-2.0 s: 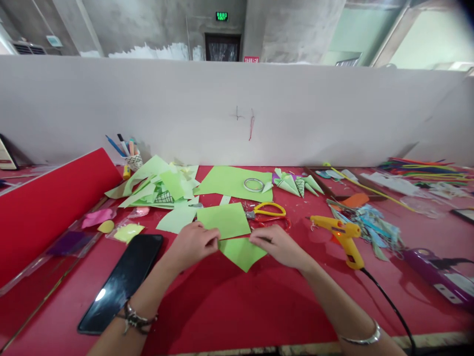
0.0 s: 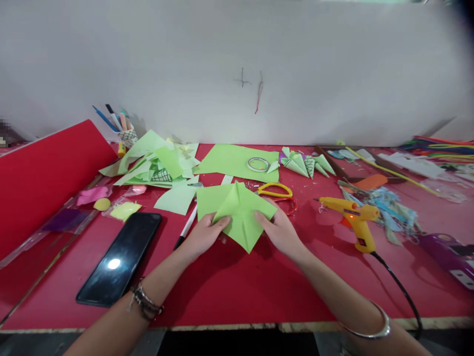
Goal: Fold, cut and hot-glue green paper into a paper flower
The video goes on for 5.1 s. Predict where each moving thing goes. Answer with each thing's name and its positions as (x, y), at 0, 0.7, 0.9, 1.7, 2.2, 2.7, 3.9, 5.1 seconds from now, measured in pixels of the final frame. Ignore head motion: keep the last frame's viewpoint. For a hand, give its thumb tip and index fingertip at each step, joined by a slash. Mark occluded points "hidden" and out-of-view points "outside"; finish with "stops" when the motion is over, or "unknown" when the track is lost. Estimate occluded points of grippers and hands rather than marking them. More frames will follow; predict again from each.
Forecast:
folded green paper: (241, 215) (233, 210) (235, 203) (235, 204) (240, 209) (239, 216) (230, 221) (241, 224)
left hand: (232, 217)/(231, 223) (214, 205)/(217, 206) (215, 203)/(224, 209) (231, 213)/(227, 223) (237, 220)/(233, 227) (237, 227)/(239, 228) (242, 233)/(237, 238) (234, 224)/(230, 237)
right hand: (255, 211)/(251, 199) (257, 216)/(250, 215) (260, 210)/(260, 218) (258, 208)/(260, 201) (246, 222)/(249, 227) (242, 228)/(238, 228) (241, 227)/(240, 223) (243, 224)/(242, 223)

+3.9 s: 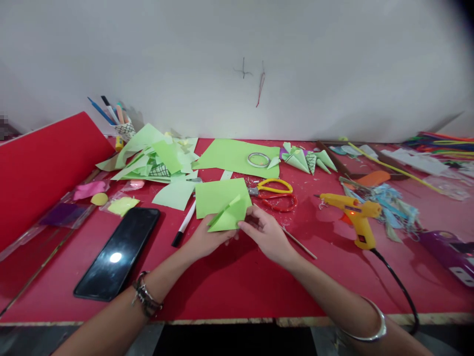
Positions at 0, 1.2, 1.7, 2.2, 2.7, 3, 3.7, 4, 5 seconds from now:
folded green paper: (229, 217) (240, 220) (238, 223) (243, 217) (244, 218) (243, 220) (236, 220) (237, 217) (233, 215)
left hand: (240, 229)/(236, 234) (233, 220)/(229, 233) (231, 219)/(230, 231) (246, 225)/(247, 228) (245, 223)/(245, 230) (241, 220)/(239, 232) (239, 217)/(238, 233) (240, 215)/(237, 229) (240, 219)/(231, 241)
right hand: (239, 223)/(238, 219) (241, 220)/(241, 219) (240, 224)/(247, 222) (243, 219)/(253, 223) (245, 217)/(249, 209) (243, 220)/(246, 205) (241, 219)/(253, 244) (243, 217)/(248, 245) (244, 222)/(251, 242)

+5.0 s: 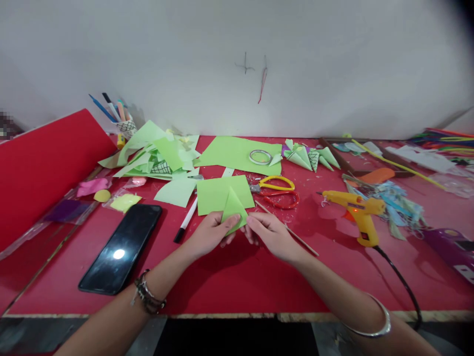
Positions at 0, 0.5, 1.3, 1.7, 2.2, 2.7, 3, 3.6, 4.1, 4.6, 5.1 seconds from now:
folded green paper: (234, 212) (234, 211) (242, 210) (240, 211) (236, 222) (245, 216) (245, 221) (245, 222) (241, 215) stops
left hand: (242, 215)/(232, 237) (243, 219)/(233, 238) (245, 221)/(244, 227) (241, 222)/(248, 223) (236, 217)/(234, 199) (238, 216)/(234, 197) (239, 216)/(234, 200) (242, 223)/(240, 218) (242, 226)/(240, 222) (239, 221)/(240, 226) (243, 218)/(240, 223)
right hand: (246, 218)/(252, 238) (246, 218)/(251, 237) (254, 206)/(251, 212) (249, 210)/(248, 219) (243, 221)/(243, 220) (243, 223)/(248, 223) (242, 229)/(255, 225) (241, 228)/(254, 226) (243, 220)/(245, 216) (243, 220)/(246, 219) (244, 222)/(253, 222)

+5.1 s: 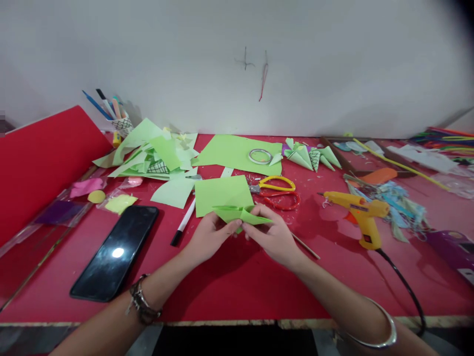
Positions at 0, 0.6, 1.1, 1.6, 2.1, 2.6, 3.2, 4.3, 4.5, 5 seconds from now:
folded green paper: (241, 215) (240, 220) (242, 220) (242, 223) (242, 227) (241, 222) (238, 225) (243, 227) (243, 226) (242, 218)
left hand: (243, 221)/(239, 226) (244, 227)/(243, 224) (243, 228)/(226, 231) (239, 226)/(229, 231) (242, 230)/(241, 235) (241, 225)/(241, 220) (239, 224)/(240, 224) (244, 226)/(231, 242) (242, 226)/(233, 240) (237, 216)/(229, 234)
right hand: (243, 226)/(252, 226) (247, 225)/(239, 215) (247, 221)/(246, 220) (246, 223)/(244, 223) (246, 228)/(241, 219) (245, 224)/(240, 222) (246, 224)/(245, 219) (245, 221)/(257, 233) (245, 220)/(252, 232) (255, 213)/(248, 207)

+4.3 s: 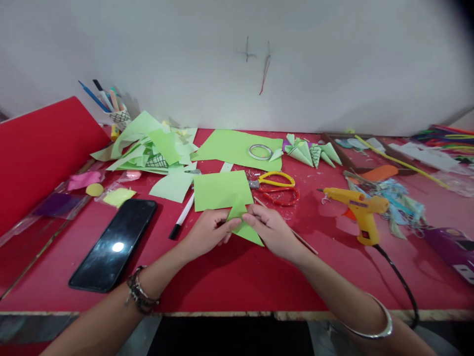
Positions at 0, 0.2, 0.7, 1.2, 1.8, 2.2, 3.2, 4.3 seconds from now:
left hand: (242, 221)/(229, 236) (240, 220)/(231, 234) (236, 210)/(227, 228) (232, 205)/(219, 233) (236, 211)/(226, 240) (240, 217)/(232, 251) (235, 209)/(234, 232) (234, 207)/(229, 232)
right hand: (244, 215)/(255, 227) (243, 215)/(250, 227) (253, 207)/(246, 202) (254, 229)/(241, 210) (248, 226)/(240, 219) (245, 218)/(258, 222) (254, 221)/(238, 220) (239, 237)/(232, 237)

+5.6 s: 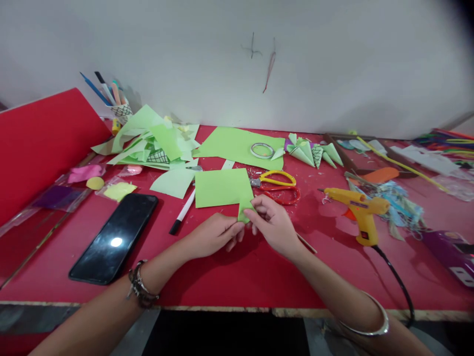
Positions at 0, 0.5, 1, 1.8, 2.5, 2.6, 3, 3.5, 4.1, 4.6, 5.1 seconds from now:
folded green paper: (244, 210) (249, 209) (251, 217) (239, 221) (234, 216) (234, 217) (229, 219) (226, 217) (201, 197) (200, 190) (208, 189)
flat green paper square: (223, 188) (223, 188) (223, 188) (223, 188) (223, 188) (223, 188) (223, 188) (223, 188) (213, 188) (225, 189) (265, 173)
left hand: (245, 224)/(241, 245) (245, 223)/(238, 238) (246, 231)/(236, 245) (231, 208)/(219, 224) (235, 205)/(222, 223) (232, 203)/(224, 214) (228, 201)/(227, 209) (226, 198)/(221, 212) (213, 188)/(211, 196) (203, 185)/(207, 187) (202, 183)/(204, 186)
right hand: (245, 211)/(252, 214) (241, 216)/(245, 203) (241, 219)/(246, 223) (245, 211)/(248, 225) (241, 218)/(249, 231) (241, 218)/(249, 230) (234, 233)/(243, 239) (233, 232)/(242, 248) (223, 191)/(218, 177) (221, 179)/(218, 168) (285, 160)/(271, 158)

